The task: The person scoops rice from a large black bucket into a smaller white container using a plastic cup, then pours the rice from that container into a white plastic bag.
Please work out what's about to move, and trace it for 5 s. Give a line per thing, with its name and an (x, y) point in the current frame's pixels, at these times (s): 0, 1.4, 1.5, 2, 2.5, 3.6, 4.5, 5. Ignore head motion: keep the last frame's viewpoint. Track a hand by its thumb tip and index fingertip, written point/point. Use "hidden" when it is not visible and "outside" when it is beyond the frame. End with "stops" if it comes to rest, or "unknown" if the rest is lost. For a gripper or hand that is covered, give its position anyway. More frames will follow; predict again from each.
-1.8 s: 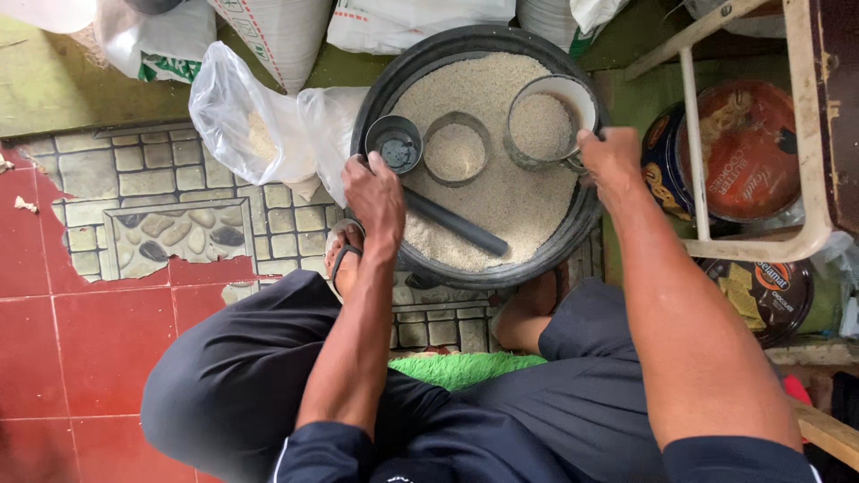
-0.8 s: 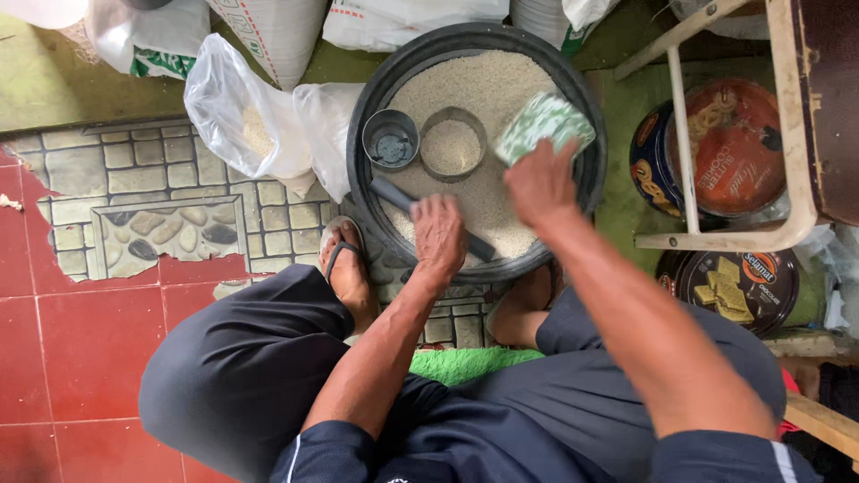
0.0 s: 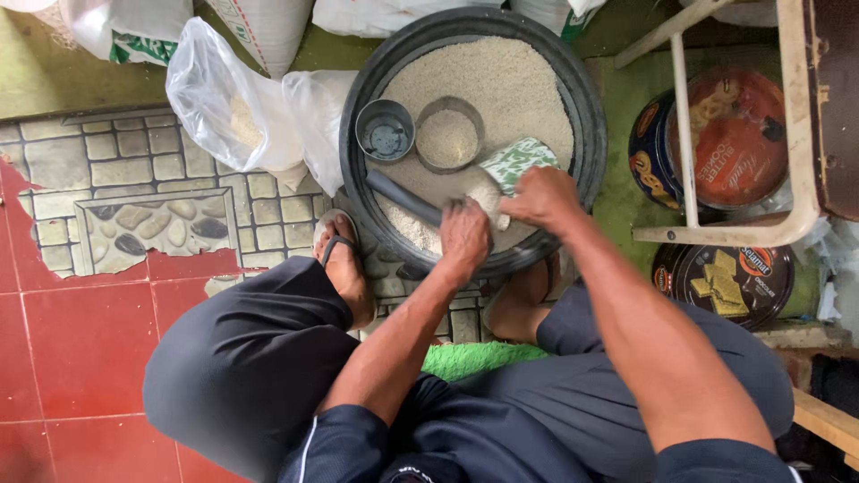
green and white patterned mug: (513, 170) (575, 148) (573, 145) (581, 136) (583, 125) (585, 155) (564, 168) (580, 154)
dark gray plastic pipe: (419, 205) (431, 178) (413, 137) (402, 54) (419, 90) stops
tall narrow metal measuring cup: (385, 131) (385, 131) (385, 131) (385, 131) (393, 134) (479, 199) stops
left hand: (479, 223)/(469, 207) (443, 187)/(447, 174) (449, 157)/(449, 153) (405, 37)/(400, 42) (369, 118)/(376, 113) (458, 213)/(453, 179) (461, 203)/(457, 182) (460, 214)/(454, 188)
right hand: (496, 208)/(526, 205) (608, 154)/(654, 158) (604, 151)/(654, 157) (617, 142)/(633, 129) (613, 136)/(665, 154) (618, 153)/(643, 185) (581, 171)/(601, 175) (577, 159)/(592, 153)

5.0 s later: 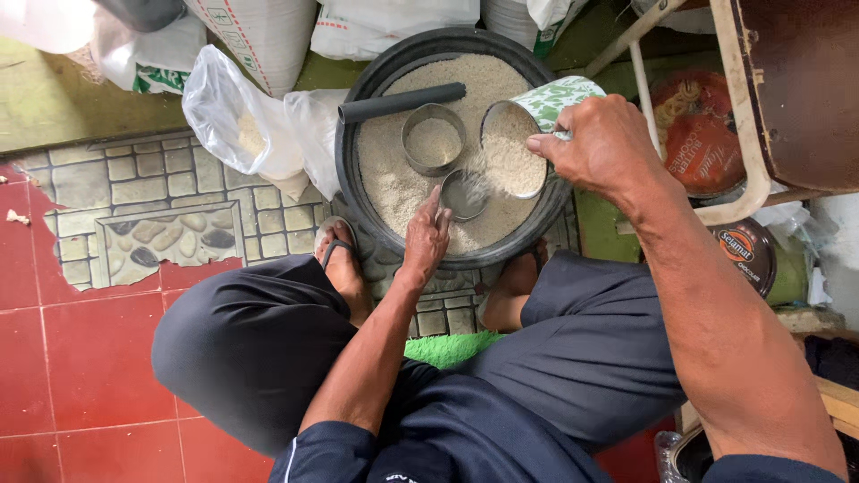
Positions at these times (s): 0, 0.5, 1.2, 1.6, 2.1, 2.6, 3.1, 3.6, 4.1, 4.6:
green and white patterned mug: (540, 131) (529, 131) (533, 122) (540, 112) (545, 108) (547, 105) (537, 109) (525, 110) (542, 93) (526, 96)
right hand: (536, 135)/(551, 131) (520, 149)/(545, 139) (512, 147)/(560, 147) (519, 142)/(563, 136) (518, 143)/(564, 136) (512, 148)/(561, 135) (501, 156)/(547, 144) (492, 163)/(533, 148) (504, 151)/(548, 143) (489, 157)/(534, 147)

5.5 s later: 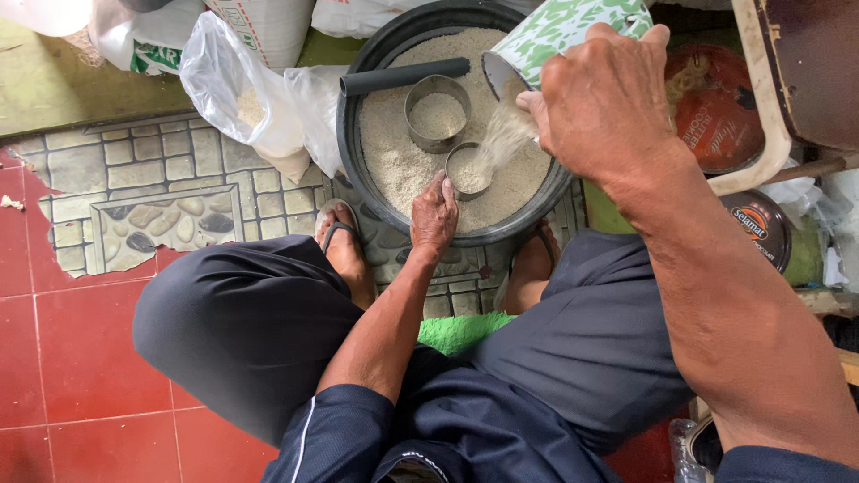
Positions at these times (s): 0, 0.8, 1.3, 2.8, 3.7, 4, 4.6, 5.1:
green and white patterned mug: (561, 46) (554, 39) (539, 51) (529, 113) (512, 105) stops
tall narrow metal measuring cup: (468, 169) (468, 170) (470, 170) (455, 178) (450, 168) (452, 155) (496, 118) (518, 55)
left hand: (447, 182)/(444, 173) (448, 180)/(450, 177) (447, 181)/(446, 173) (443, 194)/(443, 196) (431, 175)/(435, 187) (427, 167)/(435, 179) (437, 134)/(450, 150) (419, 156)/(419, 159)
right hand: (514, 101)/(565, 97) (507, 100)/(550, 84) (503, 116)/(541, 106) (559, 121)/(559, 132) (508, 151)/(508, 164) (476, 162)/(471, 164) (511, 116)/(522, 117) (531, 42)/(566, 42)

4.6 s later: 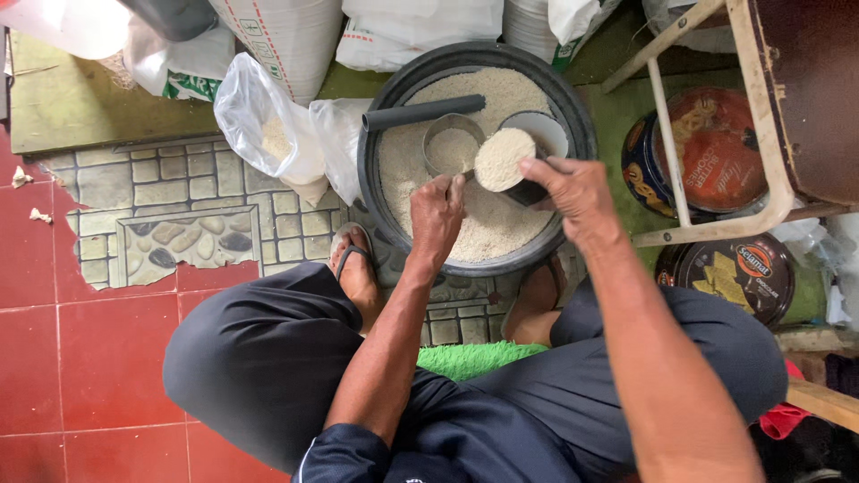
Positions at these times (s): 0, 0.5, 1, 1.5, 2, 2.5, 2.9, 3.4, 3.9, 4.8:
tall narrow metal measuring cup: (511, 164) (535, 114) (533, 83) (522, 81) (538, 78) (540, 64) (541, 59) (549, 57) (537, 56) (539, 39)
left hand: (455, 178)/(466, 192) (436, 194)/(435, 196) (389, 197)/(382, 213) (344, 168)/(323, 180) (341, 167)/(331, 171) (324, 148)/(323, 146) (319, 148)/(317, 148) stops
right hand: (526, 164)/(536, 163) (548, 107)/(580, 102) (540, 71)/(578, 69) (525, 75)/(538, 78) (539, 80)/(565, 73) (534, 66)/(568, 83) (526, 66)/(581, 85) (534, 71)/(575, 72) (518, 73)/(567, 80) (509, 69)/(565, 62)

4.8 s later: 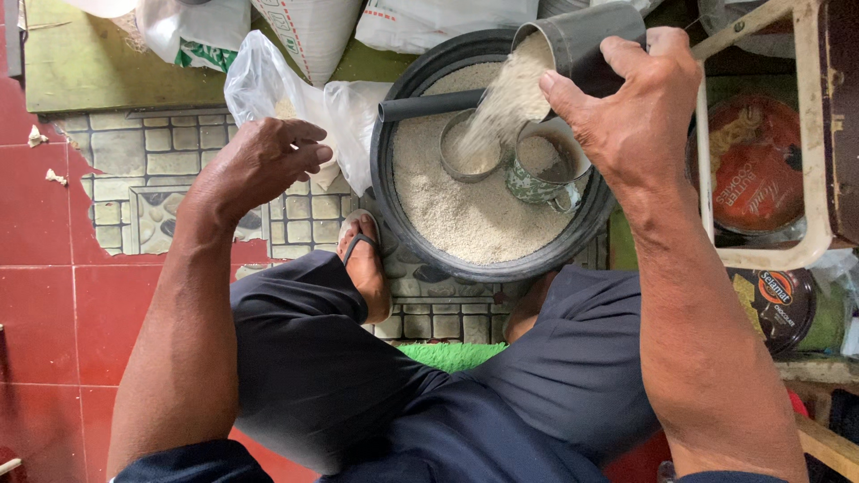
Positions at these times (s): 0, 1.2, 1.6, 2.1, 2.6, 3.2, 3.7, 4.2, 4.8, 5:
tall narrow metal measuring cup: (580, 51) (585, 43) (572, 39) (587, 41) (571, 42) (572, 46) (552, 52) (543, 57) (545, 54) (536, 56)
right hand: (542, 81)/(605, 79) (543, 75)/(609, 54) (532, 76)/(596, 52) (542, 69)/(618, 57) (526, 72)/(604, 24) (535, 74)/(610, 9) (512, 83)/(583, 1) (508, 92)/(574, 14) (514, 81)/(578, 9) (504, 83)/(567, 2)

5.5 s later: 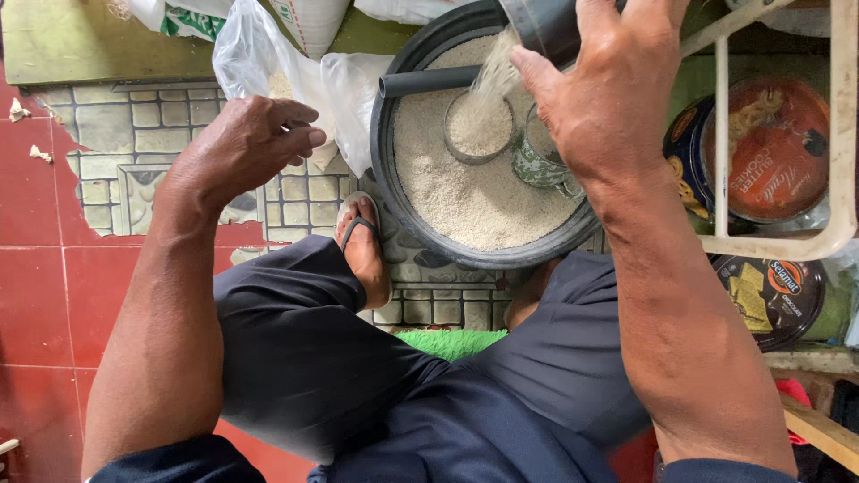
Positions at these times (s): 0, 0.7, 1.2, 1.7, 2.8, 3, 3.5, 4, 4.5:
tall narrow metal measuring cup: (548, 24) (553, 30) (535, 34) (541, 33) (542, 36) (545, 83) (507, 207) (514, 211) (514, 211)
left hand: (321, 138)/(317, 133) (319, 136)/(314, 133) (319, 136)/(314, 130) (318, 137)/(312, 130) (322, 137)/(317, 129) (324, 141)/(319, 137) (324, 145)/(330, 131) (361, 161)/(371, 147) (406, 106)/(419, 85)
right hand: (509, 58)/outside (522, 65)/outside (507, 78)/outside (513, 69)/outside (519, 77)/outside (516, 96)/(589, 76) (523, 204)/(545, 215) (526, 161)/(524, 174) (639, 108)/(646, 112)

